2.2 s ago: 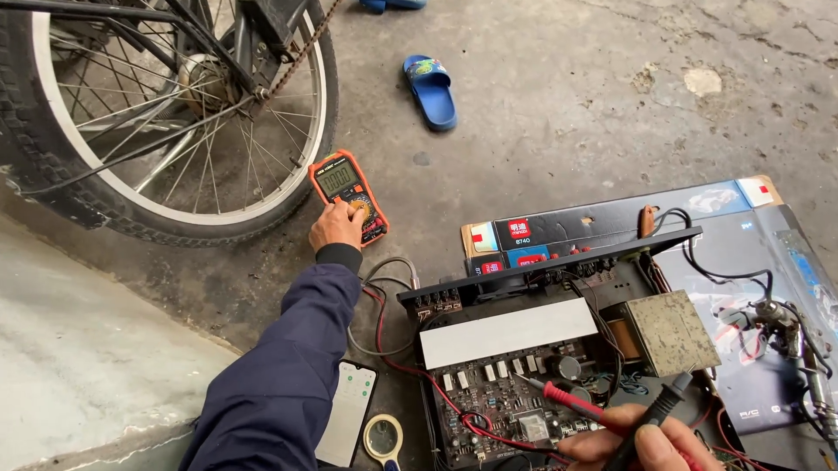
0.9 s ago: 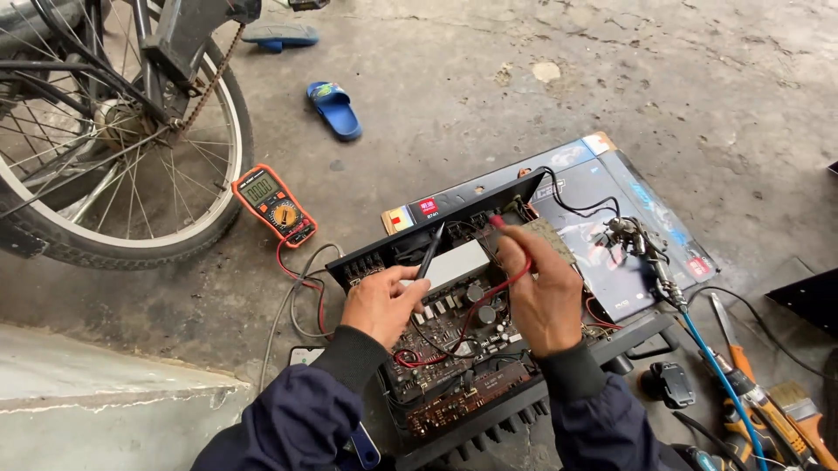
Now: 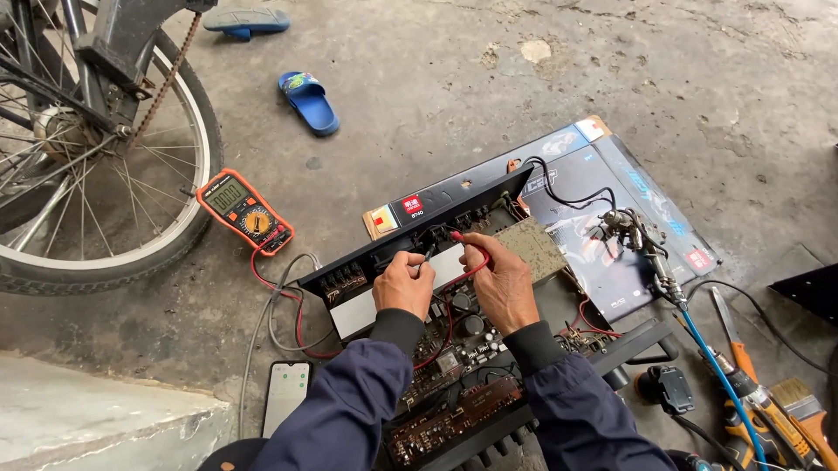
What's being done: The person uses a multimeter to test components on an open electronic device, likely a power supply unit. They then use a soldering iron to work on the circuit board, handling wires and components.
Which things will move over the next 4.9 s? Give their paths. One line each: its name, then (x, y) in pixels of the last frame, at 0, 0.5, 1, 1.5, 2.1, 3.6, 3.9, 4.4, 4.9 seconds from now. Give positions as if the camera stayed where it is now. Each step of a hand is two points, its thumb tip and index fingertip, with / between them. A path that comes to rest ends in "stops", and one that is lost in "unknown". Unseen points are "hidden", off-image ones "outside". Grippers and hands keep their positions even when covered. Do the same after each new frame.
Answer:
red multimeter probe: (467, 243) (460, 238) (462, 233) (465, 233) (467, 232) (451, 234) (449, 233) stops
right hand: (470, 246)/(464, 238) (463, 243)/(459, 233) (465, 239)/(461, 230) (467, 236)/(461, 227) (469, 236)/(463, 228) (460, 236)/(453, 232) (456, 235)/(450, 230) stops

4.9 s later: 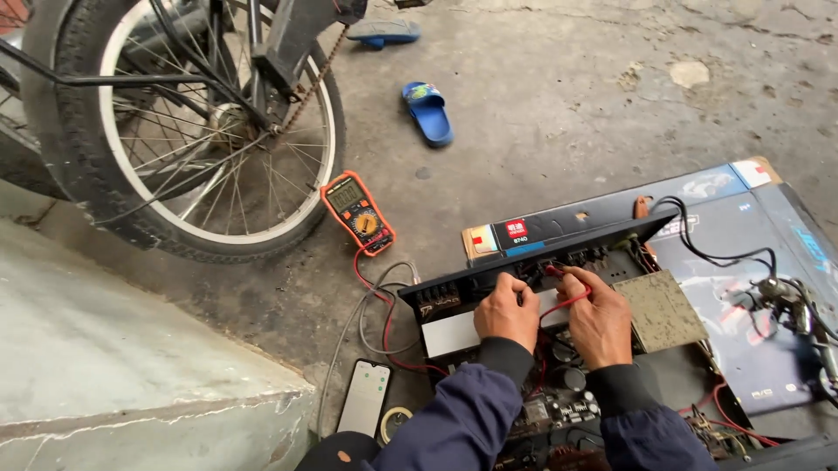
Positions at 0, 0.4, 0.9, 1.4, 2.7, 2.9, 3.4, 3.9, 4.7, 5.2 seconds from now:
red multimeter probe: (559, 273) (556, 272) (555, 272) (555, 271) (550, 276) (569, 274) (591, 281) (529, 319) (497, 310) (523, 303)
black multimeter probe: (526, 284) (526, 282) (526, 282) (526, 282) (523, 284) (524, 285) (527, 290) (526, 346) (616, 331) (606, 306)
left hand: (522, 293)/(519, 296) (524, 294)/(520, 294) (524, 295)/(520, 293) (524, 294)/(519, 293) (521, 291)/(519, 293) (521, 292)/(519, 295) (525, 297)/(520, 296) (522, 302)/(541, 307) (501, 300)/(517, 304) (513, 315)/(518, 298)
right hand: (568, 277)/(561, 271) (569, 278)/(561, 272) (568, 278)/(560, 273) (568, 278)/(560, 273) (564, 276)/(556, 271) (578, 278)/(572, 271) (601, 292)/(597, 280) (558, 360)/(540, 319) (645, 315)/(622, 299) (617, 321)/(609, 296)

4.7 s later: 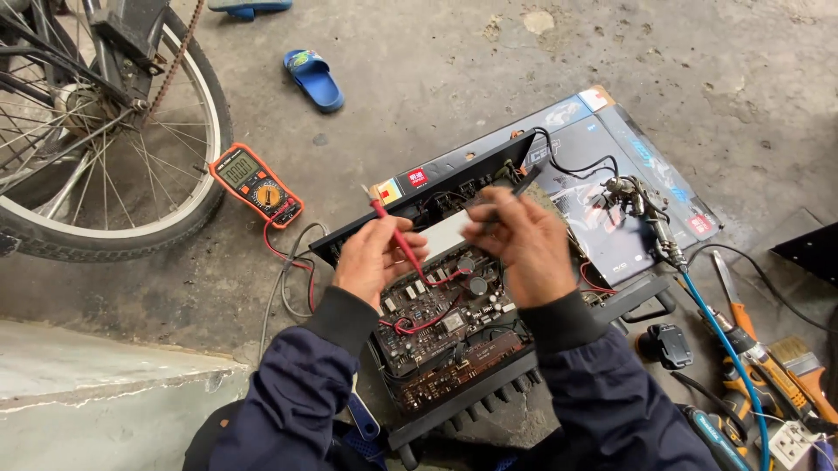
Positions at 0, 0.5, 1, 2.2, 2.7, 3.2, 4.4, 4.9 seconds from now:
red multimeter probe: (394, 232) (421, 228) (407, 223) (426, 224) (433, 218) stops
black multimeter probe: (482, 217) (480, 207) (490, 208) (472, 203) (476, 202) (480, 201) (459, 206) (452, 203)
left hand: (394, 220)/(412, 224) (413, 238)/(417, 225) (417, 228)/(418, 219) (420, 233)/(426, 222) (428, 230)/(433, 218) stops
right hand: (498, 196)/(483, 191) (489, 216)/(482, 200) (492, 220)/(491, 185) (484, 201)/(477, 196) (486, 203)/(480, 196) (487, 203)/(479, 196) (464, 207)/(458, 199) (456, 206)/(452, 198)

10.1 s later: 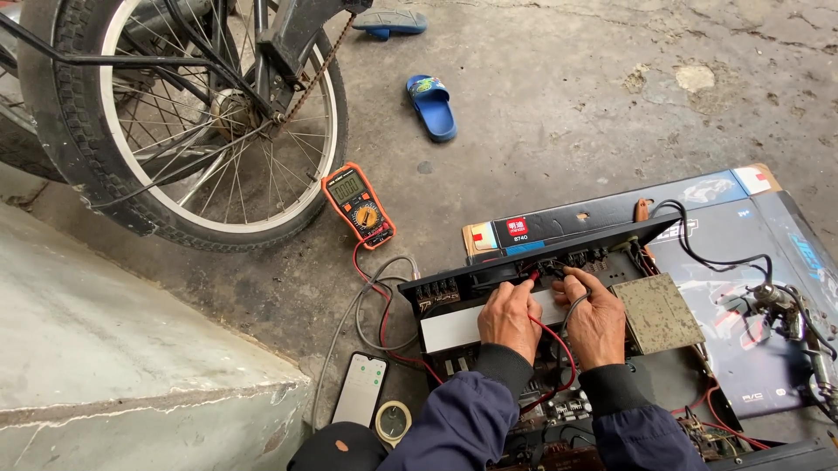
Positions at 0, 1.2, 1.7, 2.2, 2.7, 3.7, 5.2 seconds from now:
red multimeter probe: (532, 279) (535, 292) (327, 390) (314, 327) (306, 291) stops
black multimeter probe: (562, 273) (611, 296) (359, 297) (358, 304) stops
left hand: (530, 300)/(531, 285) (534, 313)/(546, 302) (348, 397)/(361, 407) (221, 264)/(238, 247) (289, 271)/(265, 245) outside outside
right hand: (572, 279)/(563, 270) (630, 327)/(621, 311) outside/(350, 421) outside outside outside outside

